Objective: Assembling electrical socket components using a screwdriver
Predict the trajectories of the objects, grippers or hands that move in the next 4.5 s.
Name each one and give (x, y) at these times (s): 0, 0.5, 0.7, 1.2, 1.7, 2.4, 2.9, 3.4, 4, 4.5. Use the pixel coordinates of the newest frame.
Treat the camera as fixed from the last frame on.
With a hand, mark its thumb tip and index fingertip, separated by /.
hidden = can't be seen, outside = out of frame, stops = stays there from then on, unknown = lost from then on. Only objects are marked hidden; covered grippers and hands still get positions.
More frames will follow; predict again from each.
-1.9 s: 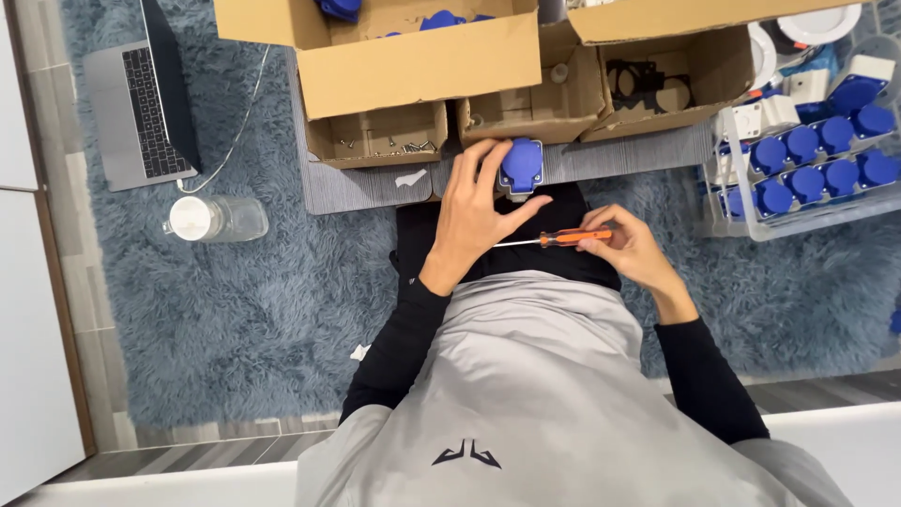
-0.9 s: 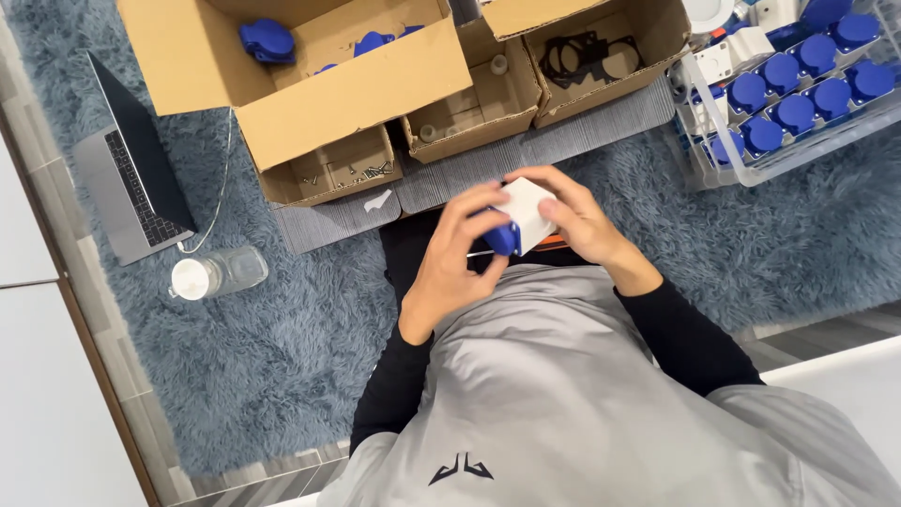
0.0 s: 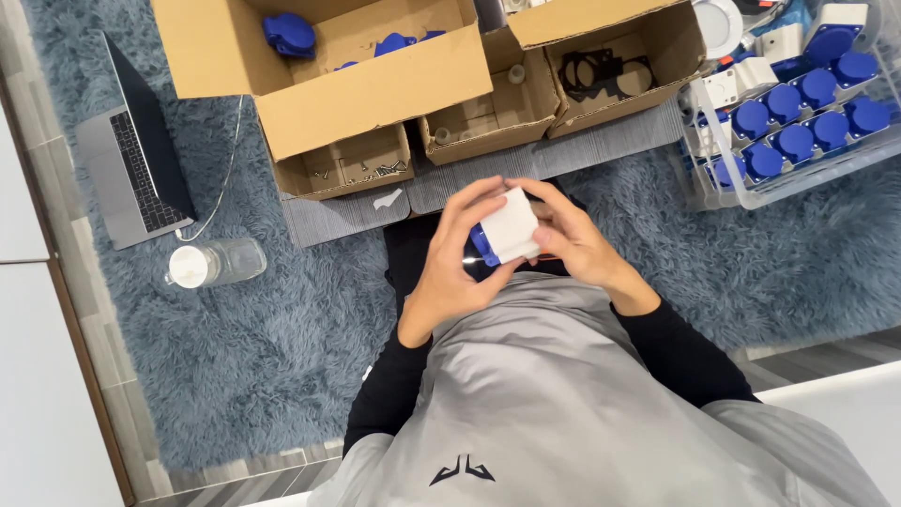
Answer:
assembled blue and white socket: (504, 228) (510, 237) (512, 228) (565, 223) (799, 106) (829, 100) stops
blue socket cover with black core: (289, 35) (289, 35) (289, 35) (289, 35) (289, 35) (289, 35) (296, 24) (306, 10) (431, 230) (459, 200)
left hand: (524, 258)/(505, 196) (523, 272)/(492, 183) (515, 251)/(499, 195) (543, 250)/(560, 247) (540, 264)/(540, 226) (362, 33)/outside unknown
right hand: (534, 232)/(514, 182) (518, 249)/(506, 195) (535, 268)/(505, 209) (551, 210)/(521, 198) (757, 149)/(715, 107) (651, 161)/(625, 169) (649, 154)/(625, 167) (563, 80)/(580, 75) (610, 101)/(615, 67) (614, 93)/(616, 68)

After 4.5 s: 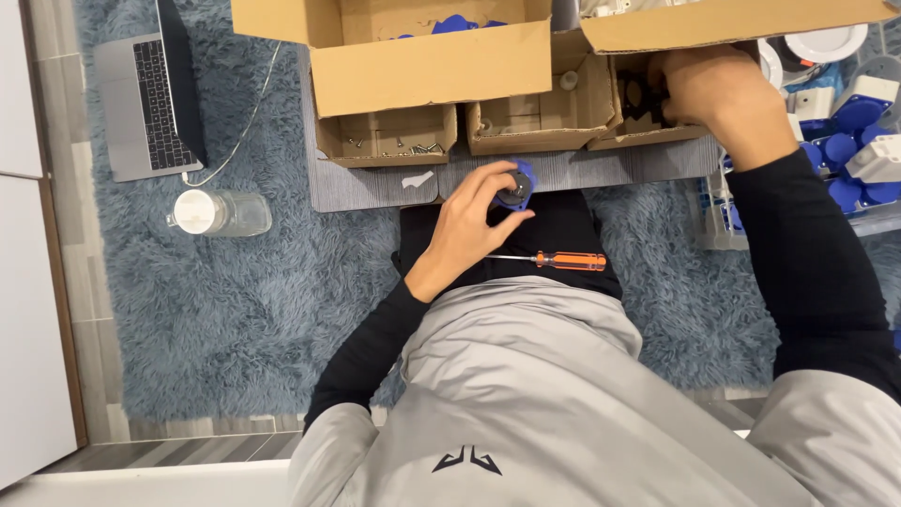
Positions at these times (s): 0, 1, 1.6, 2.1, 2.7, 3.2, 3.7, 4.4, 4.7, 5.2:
blue socket cover with black core: (514, 186) (516, 179) (521, 178) (523, 178) (520, 179) (520, 178) (522, 179) (522, 179) (520, 182) (531, 196)
black rubber gasket: hidden (656, 116) (527, 178) (523, 175) (520, 175) (520, 175) (522, 176) (522, 177) (520, 181) (531, 196)
left hand: (531, 212)/(513, 188) (544, 205)/(511, 172) (514, 201)/(522, 201) (502, 187)/(515, 187) (498, 188)/(517, 186) (502, 189)/(515, 190) (506, 195)/(511, 193) (524, 208)/(508, 183) (524, 202)/(512, 157) (535, 216)/(524, 167)
right hand: (669, 113)/(674, 89) (682, 115)/(704, 104) (550, 175)/(557, 166) (537, 195)/(543, 176) (539, 186)/(536, 184) (535, 185)/(534, 184) (540, 187)/(536, 187) (546, 191)/(536, 191) (543, 195)/(538, 194) (549, 179)/(547, 174)

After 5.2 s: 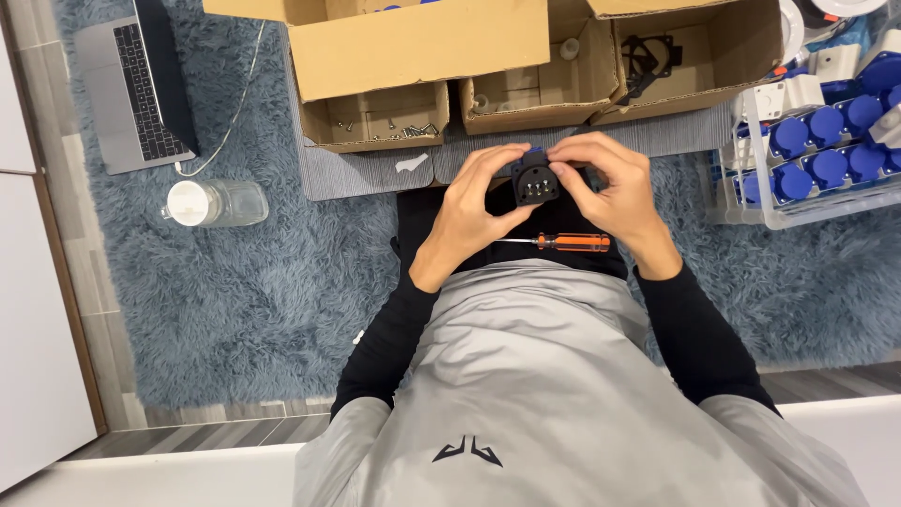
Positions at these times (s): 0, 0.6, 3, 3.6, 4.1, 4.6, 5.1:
blue socket cover with black core: (534, 180) (537, 187) (511, 202) (504, 198) (504, 202) (507, 202) (518, 214)
black rubber gasket: (534, 180) (537, 187) (508, 200) (509, 196) hidden hidden hidden
white socket housing: hidden hidden outside (661, 173) (602, 174) (587, 183) (561, 206)
left hand: (538, 201)/(526, 150) (538, 203)/(533, 157) (529, 232)/(499, 169) (520, 228)/(501, 164) (519, 234)/(495, 173) (520, 233)/(496, 165) (530, 250)/(510, 180)
right hand: (553, 162)/(550, 156) (558, 167)/(554, 163) outside (706, 173)/(660, 138) (620, 205)/(595, 145) (570, 230)/(600, 147) (532, 235)/(554, 174)

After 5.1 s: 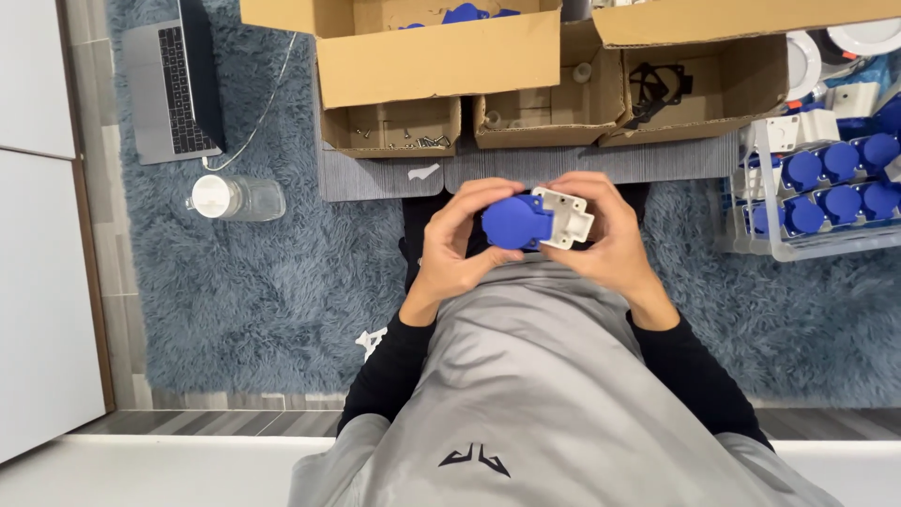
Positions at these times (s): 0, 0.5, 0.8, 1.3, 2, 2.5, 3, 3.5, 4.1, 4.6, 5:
blue socket cover with black core: (517, 223) (537, 231) (541, 233) (529, 237) (515, 215) (506, 218) (498, 222) (487, 222) (490, 225) (492, 228) (500, 238)
white socket housing: (562, 218) (558, 222) (562, 221) (522, 207) (514, 191) (508, 192) (504, 195) (493, 194) (493, 194) (493, 196) (499, 204)
small white threaded plug: (581, 73) (581, 73) (581, 73) (581, 73) hidden hidden hidden (585, 183) (561, 204) (545, 204) (534, 211)
left hand: (527, 258)/(512, 190) (540, 266)/(534, 203) (544, 268)/(540, 205) (543, 257)/(524, 170) (528, 224)/(513, 178) (518, 227)/(505, 177) (508, 229)/(498, 177) (498, 231)/(485, 176) (501, 237)/(482, 175) (505, 241)/(482, 174) (518, 254)/(492, 181)
right hand: (532, 245)/(556, 188) (519, 247)/(537, 195) (523, 245)/(539, 198) (514, 250)/(521, 203) (543, 99)/(575, 117) (540, 90)/(572, 92) (535, 105)/(568, 72) (570, 193)/(576, 179) (549, 214)/(571, 201) (546, 215)/(548, 193) (536, 217)/(535, 204)

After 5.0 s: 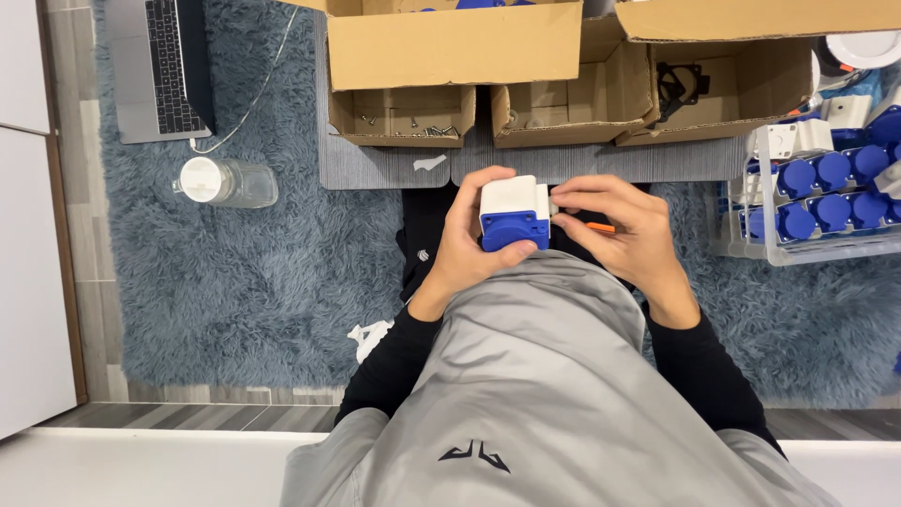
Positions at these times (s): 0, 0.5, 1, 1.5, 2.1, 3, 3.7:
blue socket cover with black core: (514, 232) (523, 241) (527, 246) (510, 229) (489, 219) (533, 206) (605, 180)
white socket housing: (514, 197) (520, 206) (521, 213) (522, 218) (510, 235) (563, 206) (637, 180)
small white threaded plug: (553, 206) (558, 207) (556, 208) (540, 227) (513, 230) (590, 201) (693, 160)
left hand: (532, 249)/(507, 174) (545, 264)/(515, 179) (547, 270)/(517, 186) (518, 235)/(516, 199) (494, 213)/(511, 204) (540, 201)/(551, 177) (622, 176)/(619, 159)
right hand: (554, 212)/(554, 198) (555, 211)/(559, 198) (563, 215)/(562, 199) (552, 227)/(551, 217) (525, 237)/(523, 211) (581, 219)/(586, 198) (693, 188)/(669, 181)

